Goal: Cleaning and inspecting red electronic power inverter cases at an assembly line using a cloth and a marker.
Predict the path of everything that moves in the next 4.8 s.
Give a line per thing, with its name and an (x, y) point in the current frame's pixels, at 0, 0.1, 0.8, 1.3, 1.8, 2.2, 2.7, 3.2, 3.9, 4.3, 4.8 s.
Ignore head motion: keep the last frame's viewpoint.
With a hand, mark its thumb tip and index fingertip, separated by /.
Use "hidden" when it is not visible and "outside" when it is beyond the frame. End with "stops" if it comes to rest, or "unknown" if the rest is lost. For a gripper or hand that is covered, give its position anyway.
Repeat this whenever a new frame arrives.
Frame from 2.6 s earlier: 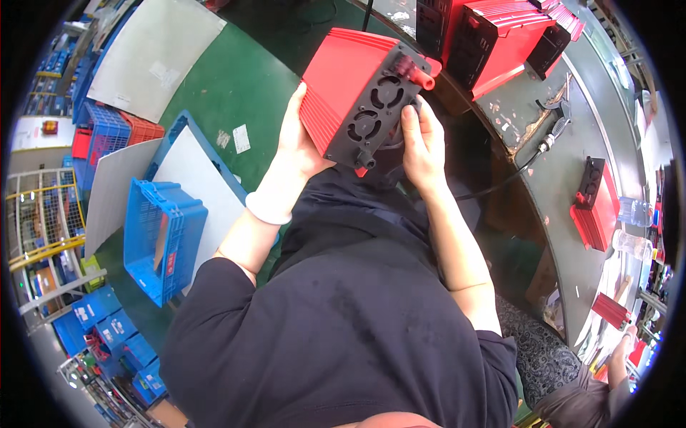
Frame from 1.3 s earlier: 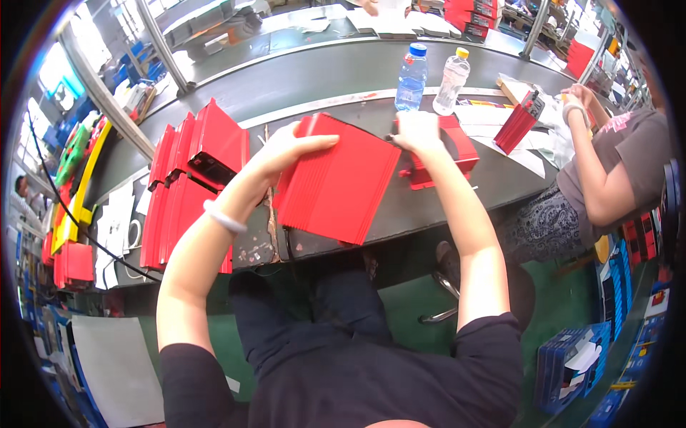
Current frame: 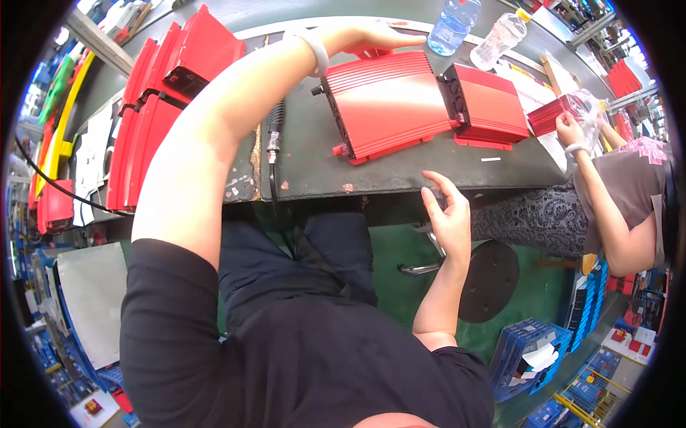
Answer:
white paint marker with red tip: hidden hidden hidden hidden hidden hidden (245, 195) (325, 186) (622, 321) (442, 164) (570, 134)
dark gray cloth: hidden hidden hidden hidden hidden hidden (275, 250) (307, 238) (334, 234) (303, 237) (299, 188)
left hand: (429, 39)/(400, 56) (424, 29)/(399, 45) (238, 192)/(231, 179) (118, 196)/(116, 188) (126, 160)/(123, 160) (101, 172)/(100, 174) (239, 238)/(253, 226) (310, 216)/(317, 215) (343, 237)/(349, 227) (322, 232)/(306, 227) (324, 184)/(306, 185)
right hand: (423, 192)/(428, 176) (423, 192)/(426, 176) (387, 154)/(367, 126) (404, 155)/(387, 117) (379, 155)/(364, 117) (389, 152)/(374, 118) (304, 209)/(291, 185) (341, 184)/(350, 147) (602, 296)/(596, 229) (434, 146)/(421, 132) (553, 125)/(558, 129)

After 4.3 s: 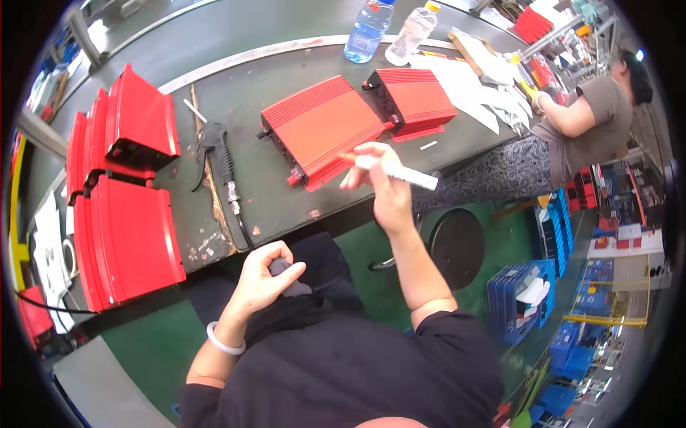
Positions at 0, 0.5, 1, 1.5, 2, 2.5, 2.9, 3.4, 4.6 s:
white paint marker with red tip: (391, 170) (489, 94) (473, 88) (471, 80) (498, 92) (480, 97) (456, 85) (327, 102) hidden
dark gray cloth: (287, 278) (267, 234) (264, 232) (263, 233) (261, 233) (263, 235) (282, 211) (298, 203) (298, 205)
left hand: (302, 267)/(286, 268) (288, 222)/(271, 229) (284, 221)/(268, 228) unknown
right hand: (380, 157)/(363, 147) (471, 93)/(476, 94) (455, 91)/(461, 92) (466, 85)/(468, 86) (467, 95)/(472, 99) (467, 98)/(472, 103) (431, 76)/(428, 74) (290, 130)/(300, 130) unknown

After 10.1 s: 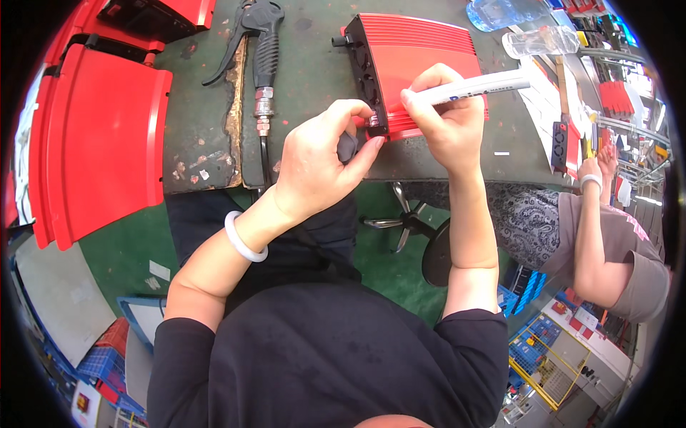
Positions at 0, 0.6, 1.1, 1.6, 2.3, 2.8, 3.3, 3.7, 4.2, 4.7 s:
white paint marker with red tip: (463, 90) (462, 90) (464, 62) (462, 60) (459, 58) (455, 61) (459, 60) (469, 64) (523, 99) (365, 208)
dark gray cloth: (347, 147) (349, 146) (350, 149) (351, 149) (352, 149) (349, 150) (351, 148) (348, 147) (362, 217) (319, 271)
left hand: (376, 140)/(368, 115) (378, 139)/(370, 113) (378, 141)/(369, 117) (379, 142)/(369, 118) (379, 142)/(369, 118) (376, 142)/(369, 119) (378, 140)/(371, 116) (376, 139)/(368, 117) (387, 207)/(399, 194) (354, 226)/(366, 228)
right hand: (402, 92)/(414, 99) (406, 95)/(419, 103) (406, 63)/(415, 69) (399, 60)/(409, 65) (399, 60)/(409, 67) (396, 66)/(407, 74) (400, 68)/(410, 76) (408, 70)/(418, 78) (492, 67)/(497, 63) (377, 183)/(377, 166)

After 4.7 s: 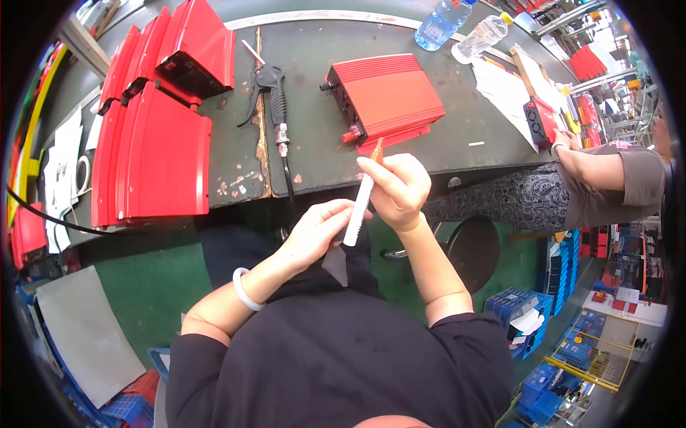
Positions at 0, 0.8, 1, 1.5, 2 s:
large red power inverter: (386, 100) (386, 100) (386, 100) (408, 101) (471, 101)
white paint marker with red tip: (362, 196) (331, 111) (326, 101) (364, 101) (415, 107)
dark gray cloth: (337, 257) (325, 180) (327, 170) (350, 159) (389, 163)
left hand: (357, 213)/(369, 217) (339, 123)/(346, 132) (335, 112)/(344, 122) (369, 108)/(376, 119) (418, 120)/(416, 127)
right hand: (369, 179)/(361, 160) (457, 104)/(471, 97) (457, 101)/(467, 94) (470, 116)/(472, 106) (472, 120)/(482, 110)

